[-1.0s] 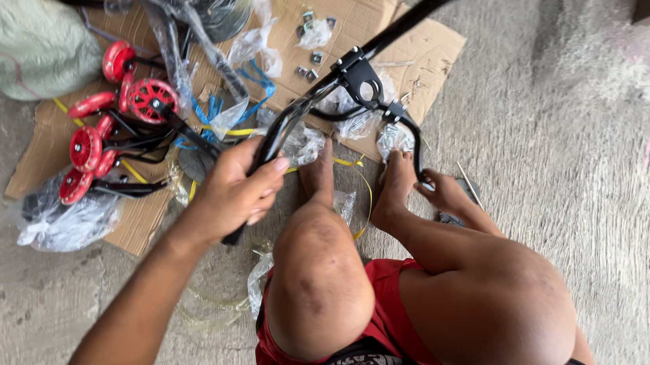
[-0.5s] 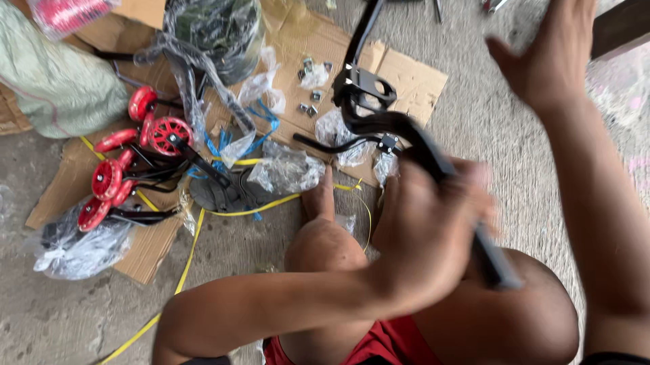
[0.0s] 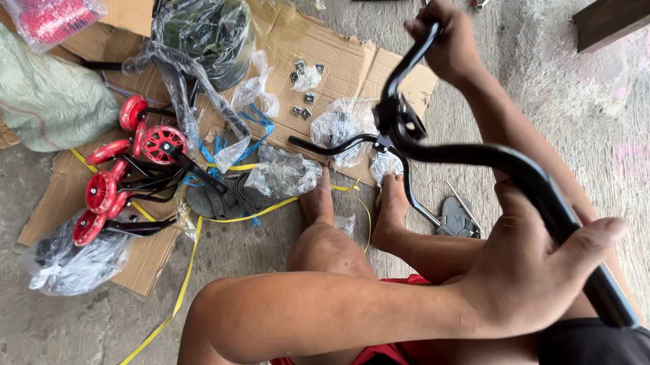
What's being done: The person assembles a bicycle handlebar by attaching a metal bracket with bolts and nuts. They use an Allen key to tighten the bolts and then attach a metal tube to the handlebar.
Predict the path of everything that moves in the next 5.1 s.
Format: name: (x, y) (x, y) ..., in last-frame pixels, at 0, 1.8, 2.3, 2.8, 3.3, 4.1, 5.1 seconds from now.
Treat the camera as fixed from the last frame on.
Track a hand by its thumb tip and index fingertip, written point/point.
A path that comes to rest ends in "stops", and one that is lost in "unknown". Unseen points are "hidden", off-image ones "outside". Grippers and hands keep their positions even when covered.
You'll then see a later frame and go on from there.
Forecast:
black handlebar with ring clamp bracket: (394, 117) hidden hidden (461, 119) (454, 140) (477, 109) (394, 125)

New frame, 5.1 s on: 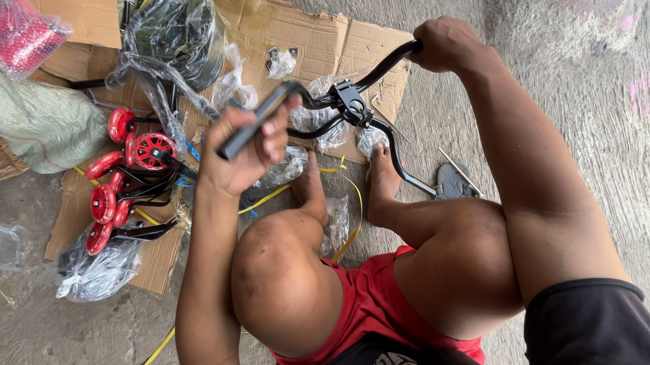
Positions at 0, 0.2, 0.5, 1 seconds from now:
black handlebar with ring clamp bracket: (344, 97) (351, 103) (298, 127) (40, 292)
left hand: (253, 118)/(298, 106) (287, 155)/(294, 146) (241, 177)/(234, 192) (96, 321)/(104, 333)
right hand: (398, 53)/(422, 55) (402, 54)/(425, 59) (383, 85)/(397, 66) (373, 163)/(390, 153)

